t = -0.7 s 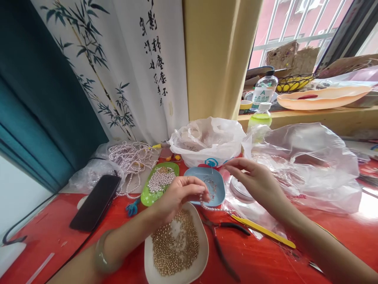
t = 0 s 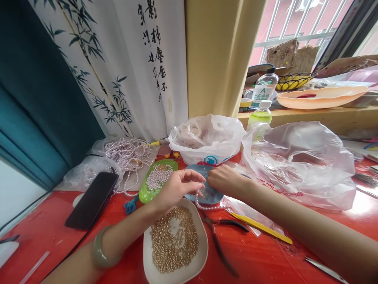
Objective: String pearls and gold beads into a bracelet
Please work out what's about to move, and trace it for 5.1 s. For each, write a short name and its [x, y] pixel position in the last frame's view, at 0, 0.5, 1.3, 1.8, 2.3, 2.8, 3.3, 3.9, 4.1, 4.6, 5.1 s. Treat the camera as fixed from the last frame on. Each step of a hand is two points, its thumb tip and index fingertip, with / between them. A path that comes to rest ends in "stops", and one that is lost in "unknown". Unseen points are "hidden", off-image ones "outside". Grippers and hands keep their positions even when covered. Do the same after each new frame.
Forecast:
pearl bracelet strand: [206, 207] [203, 205] outside outside outside outside outside outside outside outside outside
left hand: [204, 186]/[203, 182] [201, 179]/[202, 164] outside/[213, 274] outside/[175, 276] outside outside/[177, 283] outside/[167, 277] outside outside outside outside
right hand: [215, 182]/[215, 190] [219, 180]/[217, 183] outside [199, 279]/[204, 282] outside/[160, 281] [173, 278]/[172, 278] [224, 251]/[226, 256] outside outside outside outside

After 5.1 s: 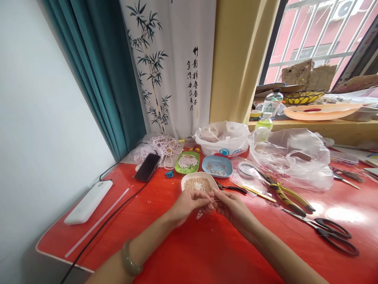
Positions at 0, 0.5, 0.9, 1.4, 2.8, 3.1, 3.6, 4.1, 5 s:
pearl bracelet strand: [200, 215] [208, 208] [204, 217] [204, 222] [203, 221] [200, 217] [210, 205] [208, 210] [207, 210]
left hand: [212, 199]/[212, 205] [204, 191]/[204, 191] [199, 186]/[198, 188] [199, 186]/[197, 188] [200, 187]/[198, 190] [202, 191]/[202, 192] [211, 201]/[210, 202] [212, 202]/[212, 205] [212, 204]/[213, 203]
right hand: [214, 191]/[211, 197] [218, 187]/[218, 192] [208, 201]/[211, 205] [207, 207]/[209, 210] [203, 204]/[204, 210] [204, 200]/[204, 205] [214, 191]/[213, 196] [218, 187]/[215, 189] [217, 188]/[215, 192]

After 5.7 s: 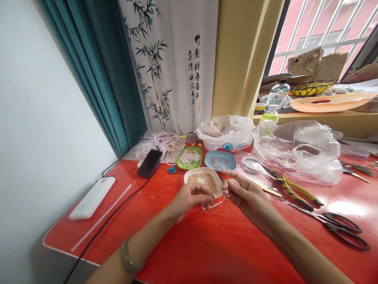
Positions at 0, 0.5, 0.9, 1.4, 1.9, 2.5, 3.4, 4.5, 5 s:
right hand: [229, 181]/[223, 175] [227, 197]/[218, 198] stops

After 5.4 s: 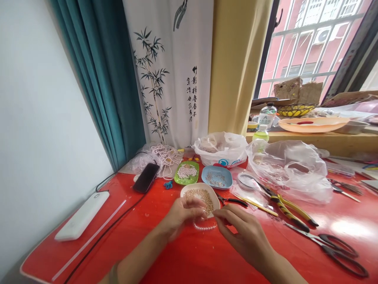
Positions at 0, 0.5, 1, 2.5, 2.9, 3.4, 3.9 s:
left hand: [206, 210]/[204, 207] [207, 214]/[204, 212] [208, 213]/[204, 212] [208, 215]/[207, 212] [209, 216]/[209, 214] [208, 215]/[208, 212] [208, 214]/[204, 211]

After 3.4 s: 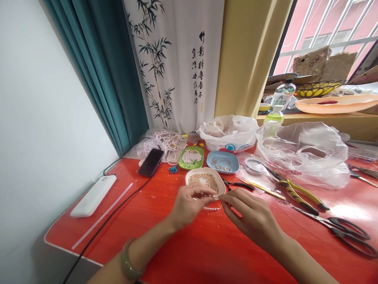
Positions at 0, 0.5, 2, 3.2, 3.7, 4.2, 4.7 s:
pearl bracelet strand: [211, 208] [211, 208] [213, 209] [211, 209] [211, 210] [213, 209] [218, 215]
left hand: [216, 199]/[216, 195] [216, 198]/[212, 195] [213, 196]/[213, 197] [214, 195]/[211, 194] [215, 196]/[209, 191] [209, 190]/[210, 191] [208, 194]/[213, 194]
right hand: [227, 202]/[220, 201] [226, 200]/[219, 200] [229, 200]/[219, 197] [225, 202]/[218, 191] [224, 197]/[217, 196] [221, 195]/[217, 197] [220, 195]/[219, 202]

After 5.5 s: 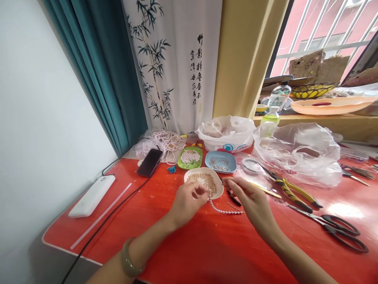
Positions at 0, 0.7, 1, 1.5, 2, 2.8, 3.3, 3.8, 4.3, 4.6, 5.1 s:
pearl bracelet strand: [221, 211] [218, 213] [218, 214] [217, 217] [217, 217] [227, 208] [221, 214] [217, 215] [216, 217] [223, 219] [221, 213]
left hand: [207, 193]/[208, 196] [211, 200]/[211, 201] [211, 203]/[212, 202] [210, 205]/[210, 205] [206, 202]/[208, 206] [209, 203]/[214, 199] [213, 196]/[218, 196] [211, 194]/[214, 197] [212, 199]/[212, 203] [210, 205]/[212, 210] [215, 200]/[217, 198]
right hand: [228, 184]/[222, 184] [220, 195]/[216, 198] [221, 197]/[216, 200] [224, 196]/[217, 196] [222, 199]/[219, 201] [226, 187]/[225, 191] [224, 190]/[222, 192] [226, 193]/[218, 188] [225, 195]/[221, 201] [228, 195]/[225, 199] [225, 194]/[221, 198]

